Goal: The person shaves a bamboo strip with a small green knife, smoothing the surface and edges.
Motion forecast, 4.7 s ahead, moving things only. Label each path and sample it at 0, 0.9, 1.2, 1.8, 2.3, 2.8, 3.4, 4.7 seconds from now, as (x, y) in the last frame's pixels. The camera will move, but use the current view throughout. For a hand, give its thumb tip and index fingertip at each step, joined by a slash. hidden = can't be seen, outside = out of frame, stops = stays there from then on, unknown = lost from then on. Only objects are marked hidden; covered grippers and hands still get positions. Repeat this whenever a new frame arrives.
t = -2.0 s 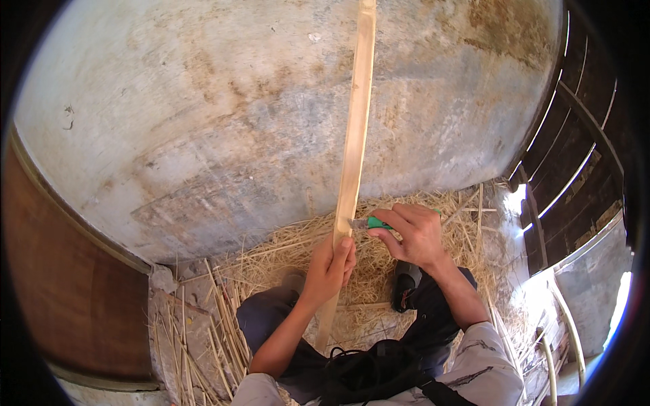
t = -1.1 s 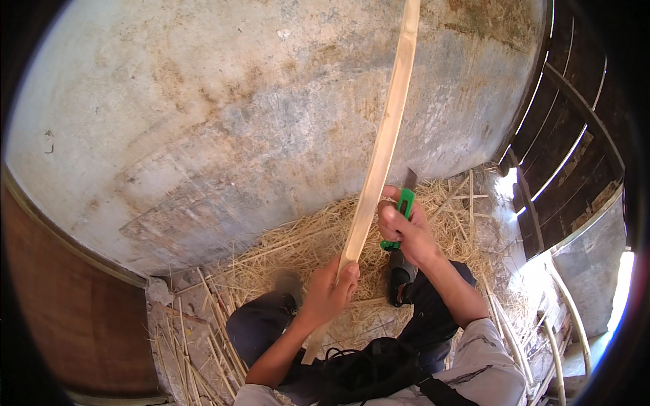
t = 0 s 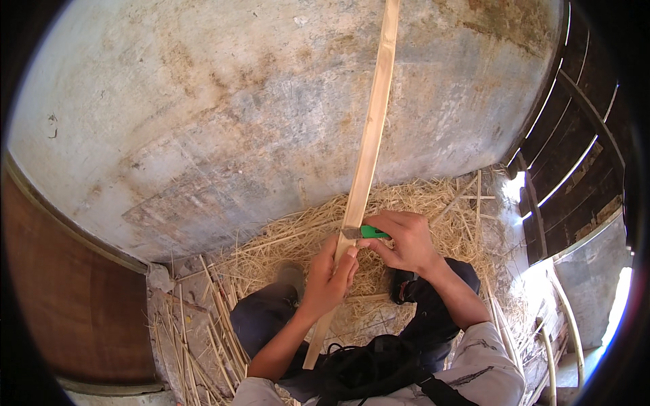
long bamboo strip: (364, 181) (350, 176) (353, 177) (357, 176) (383, 196) (381, 177) (391, 179) (357, 175)
small green knife: (373, 232) (372, 228) (376, 222) (383, 207) (428, 147) (429, 169) (415, 200) (367, 240)
left hand: (353, 248)/(355, 248) (345, 248)/(345, 248) (346, 251)/(345, 250) (349, 254)/(345, 251) (363, 271)/(355, 270) (364, 267)/(363, 260) (372, 268)/(362, 254) (348, 256)/(348, 257)
right hand: (362, 243)/(367, 223) (361, 236)/(368, 219) (365, 229)/(373, 214) (374, 211)/(379, 198) (417, 146)/(420, 143) (416, 168)/(410, 167) (384, 202)/(375, 193) (359, 254)/(366, 234)

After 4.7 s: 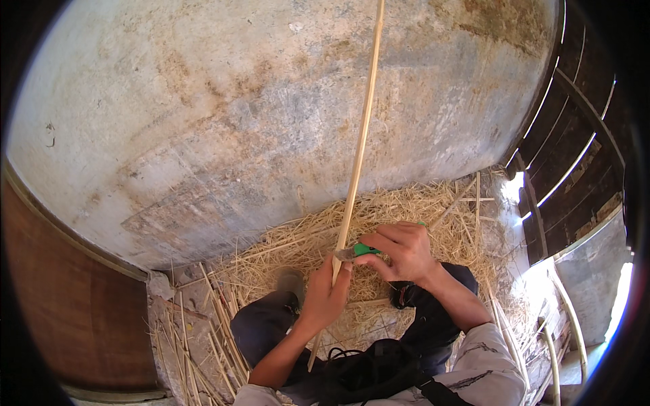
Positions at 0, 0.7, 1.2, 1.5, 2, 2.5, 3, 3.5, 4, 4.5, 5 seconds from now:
long bamboo strip: (354, 183) (350, 181) (380, 183) (351, 182) (351, 182) (369, 186) (365, 192) (352, 237) (347, 264) (326, 259) (324, 237)
small green knife: (366, 249) (367, 244) (406, 197) (377, 234) (370, 241) (396, 206) (398, 200) (402, 183) (402, 162) (408, 210) (401, 216)
left hand: (347, 265)/(347, 266) (346, 265)/(343, 263) (363, 273)/(355, 271) (346, 263)/(345, 263) (344, 264)/(340, 265) (356, 271)/(348, 268) (351, 283)/(341, 280) (337, 320)/(334, 316) (333, 343)/(327, 342) (320, 338)/(313, 339) (324, 323)/(319, 329)
right hand: (358, 262)/(365, 242) (359, 251)/(369, 234) (389, 205)/(395, 196) (366, 244)/(371, 227) (357, 253)/(366, 234) (381, 212)/(391, 201) (386, 203)/(393, 193) (389, 184)/(395, 177) (394, 156)/(398, 156) (394, 214)/(402, 207) (394, 229)/(404, 211)

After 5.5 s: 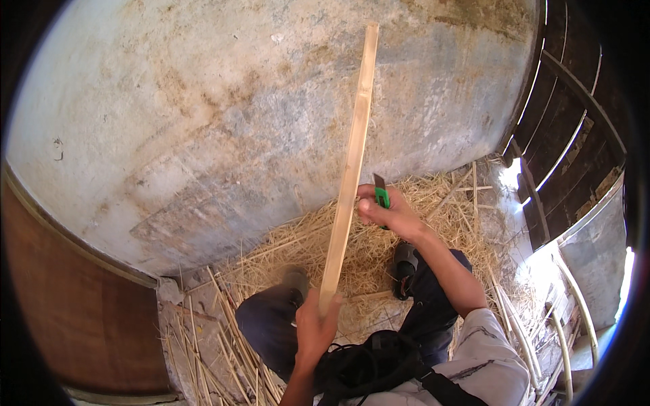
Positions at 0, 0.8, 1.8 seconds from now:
long bamboo strip: (341, 225) (334, 203) (317, 199)
small green knife: (382, 198) (355, 234) (347, 240)
left hand: (337, 298)/(329, 299) (328, 282)/(329, 283) (318, 280)/(317, 288)
right hand: (359, 200)/(351, 205) (346, 244)/(349, 228) (338, 252)/(343, 235)

